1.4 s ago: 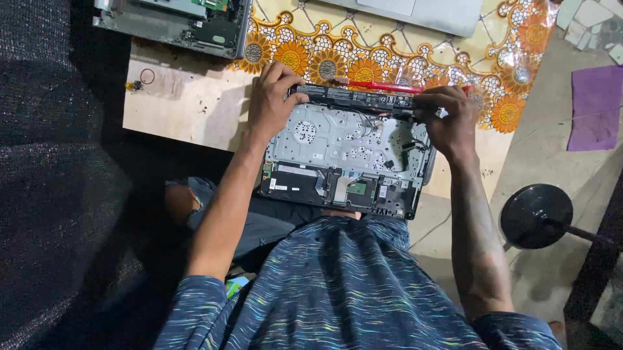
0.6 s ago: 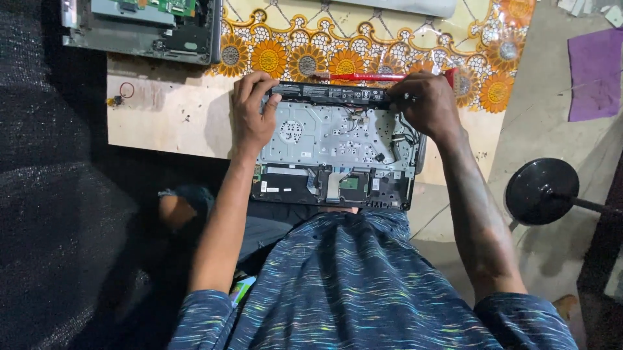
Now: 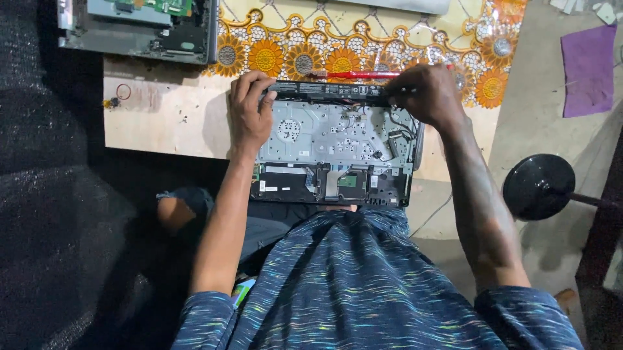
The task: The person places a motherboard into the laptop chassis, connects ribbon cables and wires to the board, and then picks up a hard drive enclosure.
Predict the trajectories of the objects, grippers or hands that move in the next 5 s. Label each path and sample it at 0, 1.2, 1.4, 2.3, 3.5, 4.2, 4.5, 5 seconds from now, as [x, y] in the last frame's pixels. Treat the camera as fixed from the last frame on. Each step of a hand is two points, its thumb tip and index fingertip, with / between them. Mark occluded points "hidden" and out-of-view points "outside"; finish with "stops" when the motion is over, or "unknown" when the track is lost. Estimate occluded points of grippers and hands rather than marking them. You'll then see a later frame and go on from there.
right hand: [392, 96]/[387, 90] [405, 116]/[410, 118] [423, 105]/[422, 110] [395, 100]/[387, 92] [390, 98]/[388, 91] [362, 135]/[362, 122] [404, 94]/[401, 72] [401, 91]/[400, 84]

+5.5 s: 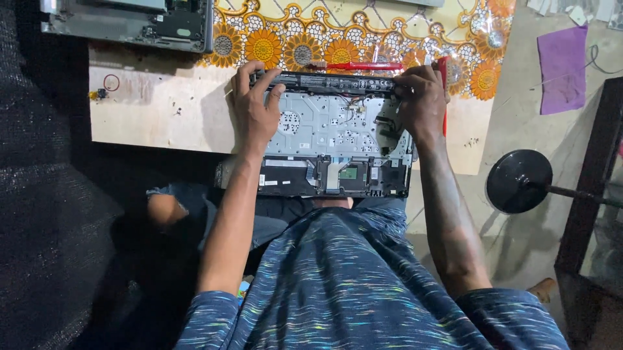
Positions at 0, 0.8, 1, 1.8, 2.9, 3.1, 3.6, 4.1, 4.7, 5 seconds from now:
screwdriver with thick red handle: [445, 92] [445, 92] [445, 92] [445, 92] [445, 92] [445, 92] [445, 92] [436, 80] [420, 37] [429, 45]
left hand: [282, 83]/[280, 72] [283, 85]/[280, 72] [285, 85]/[280, 71] [276, 87]/[274, 71] [267, 91]/[270, 68] stops
right hand: [401, 89]/[396, 79] [399, 87]/[395, 79] [398, 87]/[395, 79] [398, 87]/[396, 79] [401, 88]/[395, 80] [401, 89]/[396, 80] [437, 111]/[452, 106] [441, 98]/[443, 98] [436, 54]/[438, 49] [441, 86]/[444, 71]

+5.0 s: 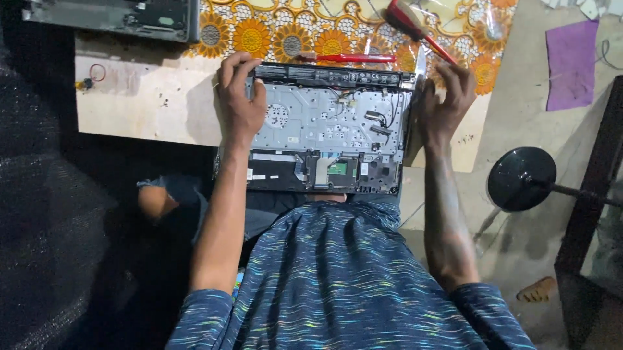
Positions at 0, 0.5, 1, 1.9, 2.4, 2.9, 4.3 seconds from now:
short cable with grey sleeve and connector: [380, 130] [381, 131] [381, 132] [396, 126] [365, 139] [438, 108] [438, 109]
left hand: [256, 80]/[260, 63] [258, 81]/[262, 62] [259, 81]/[261, 61] [257, 80]/[260, 61] [255, 81]/[259, 63] [254, 79]/[256, 61] outside
right hand: [434, 80]/[437, 64] [385, 123]/[389, 119] [367, 153]/[377, 141] [415, 141]/[411, 140] [380, 151]/[379, 148] [440, 128]/[443, 123] [439, 129]/[441, 124]

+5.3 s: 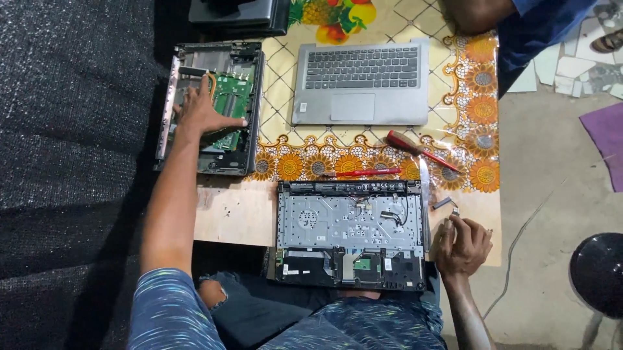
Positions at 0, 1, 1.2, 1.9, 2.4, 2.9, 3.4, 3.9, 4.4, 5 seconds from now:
green motherboard with copper heat pipe: [224, 109] [314, 180] [349, 239] [354, 261] [348, 252] [344, 254] [352, 255] [353, 249] [353, 244] [364, 252]
left hand: [251, 122]/[202, 75] [312, 225]/[317, 149] [346, 284]/[359, 216] [357, 306]/[372, 242] [300, 256]/[294, 235] [308, 263]/[301, 245] [310, 258]/[308, 239] [307, 257]/[306, 237] [308, 257]/[305, 237] [322, 272]/[318, 259]
right hand: [451, 222]/[452, 218] [476, 230]/[476, 221] [487, 238]/[490, 231] [385, 279]/[384, 284] [389, 275]/[386, 271] [381, 288]/[386, 268] [394, 289]/[400, 260] [398, 281]/[405, 255] [406, 266]/[414, 242] [416, 255]/[422, 232]

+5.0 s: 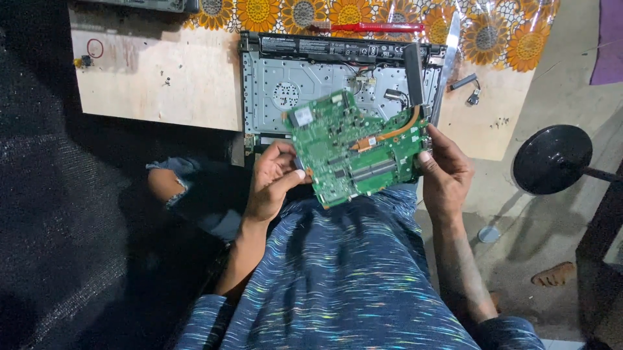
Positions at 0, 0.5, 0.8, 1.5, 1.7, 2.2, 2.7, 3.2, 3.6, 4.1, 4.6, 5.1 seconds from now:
green motherboard with copper heat pipe: [357, 148] [373, 161] [375, 159] [353, 154] [361, 155] [380, 156] [380, 147] [385, 156] [400, 148] [391, 135] [383, 135] [380, 130]
left hand: [304, 171]/[298, 154] [328, 192]/[331, 167] [332, 195]/[330, 168] [298, 148]/[295, 126] [314, 147]/[309, 122] [333, 150]/[332, 124] [336, 150]/[338, 129] [339, 165]/[345, 148] [357, 159]/[362, 141] [348, 149]/[353, 131] [343, 149]/[348, 131] [340, 146]/[345, 128]
right hand: [420, 153]/[432, 125] [437, 142]/[453, 116] [436, 140]/[457, 112] [400, 180]/[415, 151] [402, 185]/[421, 158] [415, 186]/[435, 165] [418, 174]/[440, 152] [429, 180]/[447, 154] [445, 180]/[465, 157] [434, 165]/[452, 142] [424, 168]/[442, 145] [423, 161]/[441, 139]

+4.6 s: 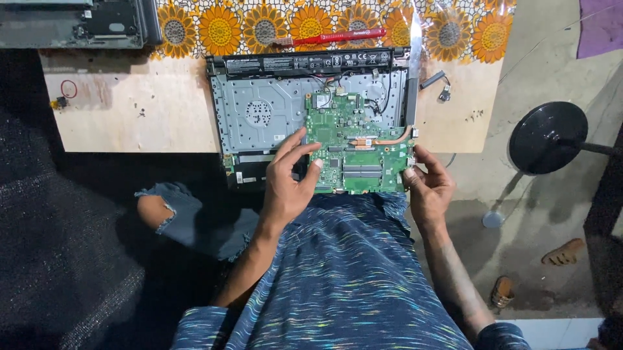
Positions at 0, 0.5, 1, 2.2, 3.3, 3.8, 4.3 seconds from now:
green motherboard with copper heat pipe: [357, 143] [354, 138] [349, 138] stops
left hand: [317, 162]/[320, 144] [314, 159]/[317, 141] [311, 157]/[314, 141] [311, 160]/[312, 143] [312, 188]/[302, 159] [315, 186]/[302, 163] [318, 187]/[305, 164]
right hand: [403, 170]/[419, 146] [401, 163]/[417, 140] [395, 163]/[410, 141] [395, 158]/[404, 134] [392, 186]/[404, 162] [386, 185]/[402, 163] [385, 185]/[403, 162]

